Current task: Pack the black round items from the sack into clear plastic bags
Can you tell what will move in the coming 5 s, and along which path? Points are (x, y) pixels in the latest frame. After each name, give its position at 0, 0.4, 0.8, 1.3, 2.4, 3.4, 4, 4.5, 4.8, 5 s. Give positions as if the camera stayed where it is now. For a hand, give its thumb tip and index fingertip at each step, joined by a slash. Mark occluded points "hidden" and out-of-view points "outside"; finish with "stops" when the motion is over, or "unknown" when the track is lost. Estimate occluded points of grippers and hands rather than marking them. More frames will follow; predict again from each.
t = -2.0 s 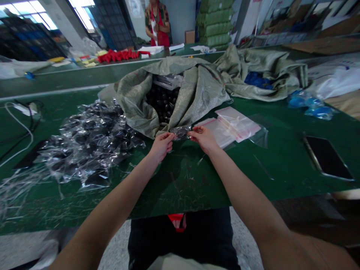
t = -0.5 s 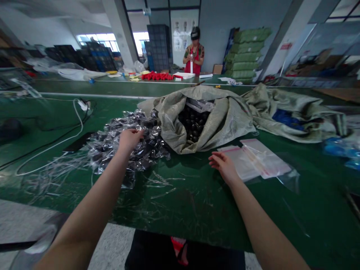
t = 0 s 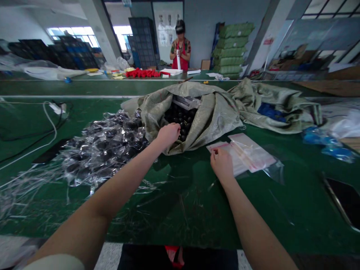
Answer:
black round item: hidden (183, 130) (194, 157) hidden (200, 155) (200, 155) (200, 155) hidden hidden hidden
clear plastic bag: (231, 158) (227, 154) (222, 154) (206, 150) (210, 156) (205, 152) (206, 152) (207, 153) (203, 153) (205, 151)
left hand: (178, 132)/(179, 131) (184, 134)/(183, 131) (198, 160)/(197, 151) (198, 146)/(198, 147) (210, 155)/(211, 148) (203, 147)/(199, 150) (203, 149)/(198, 154) (202, 148)/(197, 153) (196, 147)/(194, 151) (199, 149)/(195, 153)
right hand: (213, 154)/(212, 152) (220, 154)/(220, 157) (229, 146)/(225, 147) (212, 149)/(208, 154) (214, 147)/(210, 147) (210, 153)/(211, 158) (211, 152)/(213, 159) (213, 155)/(215, 163) (209, 159)/(212, 165) (212, 156)/(214, 163)

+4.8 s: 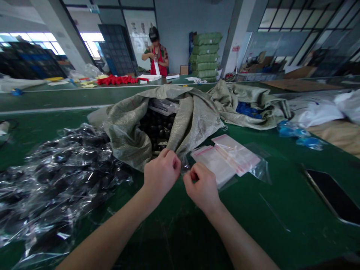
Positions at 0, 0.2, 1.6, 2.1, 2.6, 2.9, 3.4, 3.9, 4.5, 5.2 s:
black round item: hidden hidden (184, 170) (179, 161) (181, 162) (181, 163) (182, 161) (181, 161) (183, 160) (184, 156)
clear plastic bag: (184, 164) (186, 162) (159, 143) (169, 152) (169, 154) (172, 157) (174, 158) (174, 158) (177, 157) (183, 156)
left hand: (175, 159)/(173, 165) (178, 161)/(175, 167) (161, 153)/(159, 158) (167, 157)/(165, 160) (170, 157)/(168, 161) (171, 158)/(168, 161) (173, 158)/(170, 162) (172, 155)/(169, 160) (177, 158)/(173, 162) (175, 154)/(174, 162)
right hand: (190, 173)/(194, 181) (193, 168)/(197, 178) (182, 171)/(185, 163) (180, 170)/(181, 160) (179, 171)/(183, 158) (180, 170)/(183, 159) (182, 171)/(183, 159) (182, 171)/(180, 159) (183, 169)/(182, 157) (190, 153)/(195, 147)

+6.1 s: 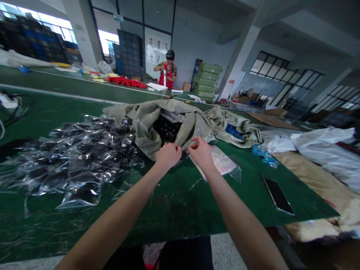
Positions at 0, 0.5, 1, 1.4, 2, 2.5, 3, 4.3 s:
black round item: (184, 153) (184, 152) (183, 155) (182, 155) (185, 157) (183, 160) (180, 161) (184, 150)
clear plastic bag: (185, 151) (185, 150) (184, 153) (184, 154) (186, 156) (184, 160) (183, 161) (187, 151)
left hand: (178, 146)/(177, 153) (179, 148)/(178, 154) (179, 151)/(178, 157) (178, 147)/(176, 153) (179, 154)/(176, 164) (177, 161)/(173, 171) (178, 161)/(174, 171) (189, 152)/(186, 151)
right hand: (191, 147)/(191, 141) (190, 147)/(190, 141) (190, 150)/(190, 145) (193, 146)/(193, 141) (195, 152)/(196, 150) (194, 158)/(194, 156) (191, 160)/(189, 158) (190, 144)/(191, 146)

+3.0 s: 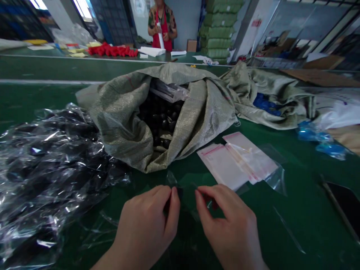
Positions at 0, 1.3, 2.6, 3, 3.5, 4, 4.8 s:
black round item: (177, 194) (185, 164) (180, 176) (186, 173) (194, 171) (185, 169) (181, 177)
clear plastic bag: (183, 194) (191, 166) (180, 173) (184, 170) (192, 169) (185, 167) (183, 173)
left hand: (175, 192)/(168, 213) (196, 170)/(191, 162) (179, 160)/(178, 161) (175, 155)/(178, 156) (185, 169)/(184, 167) (177, 167)/(176, 168) (179, 164)/(177, 167)
right hand: (201, 194)/(197, 190) (197, 153)/(200, 157) (186, 172)/(185, 170) (195, 166)/(195, 166) (204, 160)/(203, 160) (199, 158)/(200, 158) (201, 164)/(199, 162)

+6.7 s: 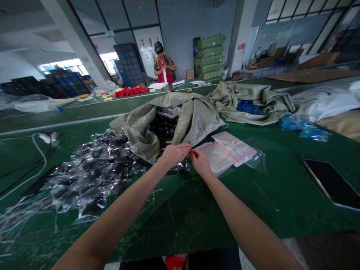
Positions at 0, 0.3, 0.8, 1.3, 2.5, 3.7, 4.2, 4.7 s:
left hand: (188, 151)/(191, 149) (188, 148)/(189, 148) (151, 135)/(148, 139) (177, 156)/(177, 158) (174, 158)/(173, 159) (174, 162)/(175, 165) (175, 163)/(175, 164) (174, 160)/(173, 162)
right hand: (191, 152)/(187, 153) (190, 152)/(187, 154) (193, 149)/(191, 150) (191, 149)/(191, 149) (189, 157)/(188, 157) (188, 162)/(191, 154) (189, 161)/(190, 155) (189, 158)/(190, 152)

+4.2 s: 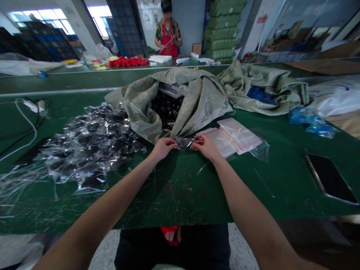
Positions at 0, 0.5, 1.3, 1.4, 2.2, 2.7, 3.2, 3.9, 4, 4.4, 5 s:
black round item: (184, 143) (184, 141) (183, 139) (183, 139) (180, 141) (173, 146) (174, 148) (108, 121) hidden hidden hidden
clear plastic bag: (184, 143) (184, 141) (183, 139) (183, 139) (180, 141) (173, 146) (174, 148) (108, 121) hidden hidden hidden
clear plastic bag: hidden hidden hidden hidden (217, 143) (217, 143) (217, 143) (217, 143) (217, 143) (217, 143) (211, 138)
right hand: (192, 145)/(194, 139) (193, 142)/(194, 136) (192, 138)/(194, 134) (191, 138)/(192, 137) (190, 139)/(192, 137) (181, 144)/(183, 140) (179, 148)/(182, 142) (205, 146)/(206, 145) (207, 144)/(207, 145) (208, 142)/(208, 144) (214, 140)/(214, 142)

